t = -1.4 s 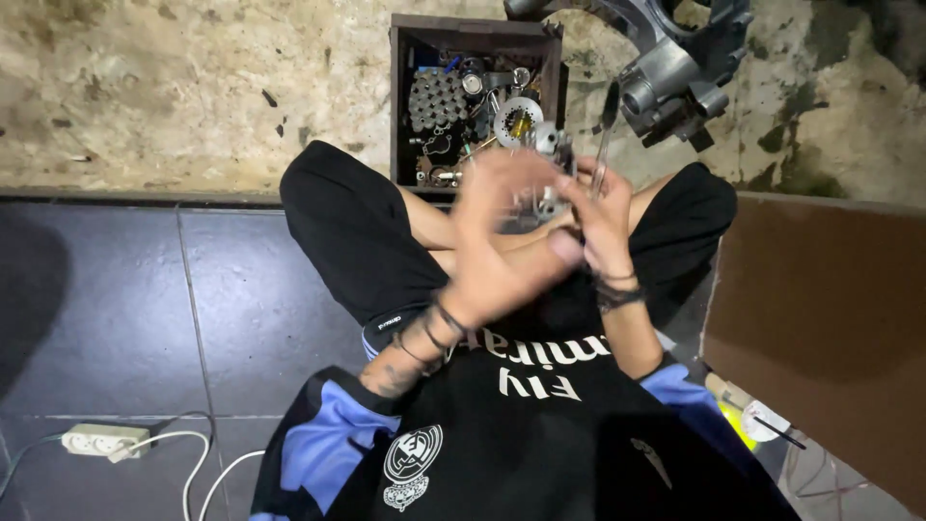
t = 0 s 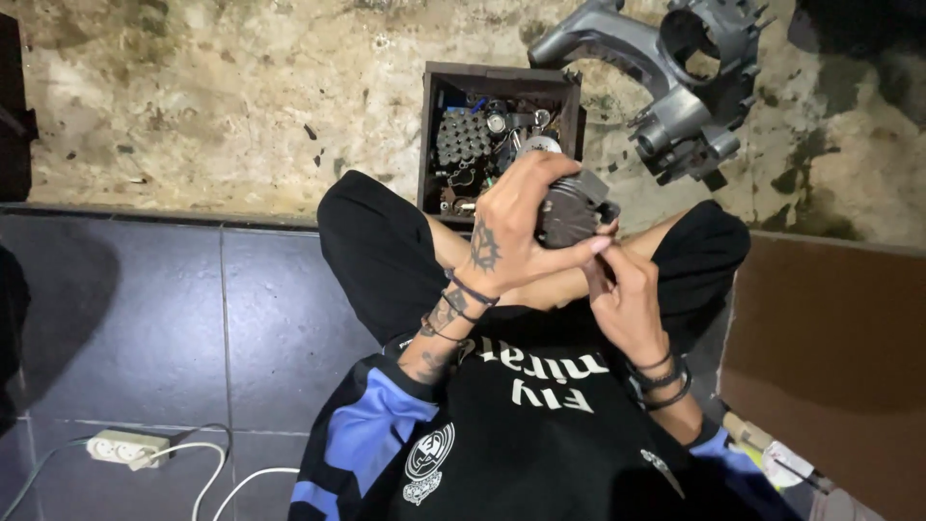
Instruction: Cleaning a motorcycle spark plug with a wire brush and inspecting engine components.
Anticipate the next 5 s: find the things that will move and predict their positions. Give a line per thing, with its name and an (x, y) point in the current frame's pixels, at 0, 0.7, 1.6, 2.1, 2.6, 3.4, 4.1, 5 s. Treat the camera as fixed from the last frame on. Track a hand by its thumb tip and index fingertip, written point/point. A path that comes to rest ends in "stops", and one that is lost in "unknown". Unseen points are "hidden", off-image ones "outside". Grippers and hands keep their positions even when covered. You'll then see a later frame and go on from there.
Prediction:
grey metal piston: (573, 208) (567, 214) (556, 230) (560, 230) (557, 232) (545, 241) (537, 217) (496, 182)
thin metal scraper with blue handle: (608, 271) (590, 283) (565, 294) (568, 297) (567, 287) (575, 285) (566, 278) (569, 259)
left hand: (606, 240)/(576, 166) (603, 251)/(571, 150) (545, 252)/(568, 188) (545, 255)/(574, 191) (525, 248)/(565, 191) (507, 242)/(553, 195) (504, 193)/(543, 178) (455, 185)/(508, 151)
right hand: (589, 255)/(580, 257) (585, 265)/(578, 259) (568, 271)/(569, 310) (575, 270)/(577, 310) (574, 259)/(580, 301) (585, 261)/(593, 300) (583, 269)/(589, 303) (577, 282)/(572, 269)

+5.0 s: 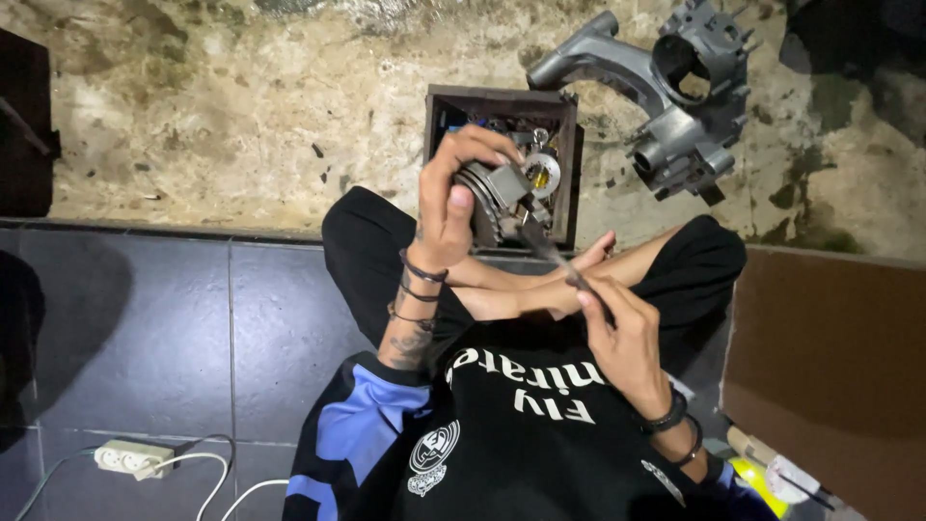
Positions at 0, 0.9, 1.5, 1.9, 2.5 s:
grey metal piston: (495, 194) (476, 197) (496, 203) (500, 209) (476, 196)
thin metal scraper with blue handle: (567, 269) (553, 279) (556, 267) (559, 272) (539, 269)
left hand: (456, 196)/(507, 165) (429, 207)/(478, 169) (437, 201)/(485, 168) (445, 208)/(495, 171) (420, 173)/(461, 148)
right hand: (575, 292)/(570, 279) (555, 290)/(552, 276) (552, 276)/(548, 266) (559, 283)/(554, 270) (543, 278)/(546, 267)

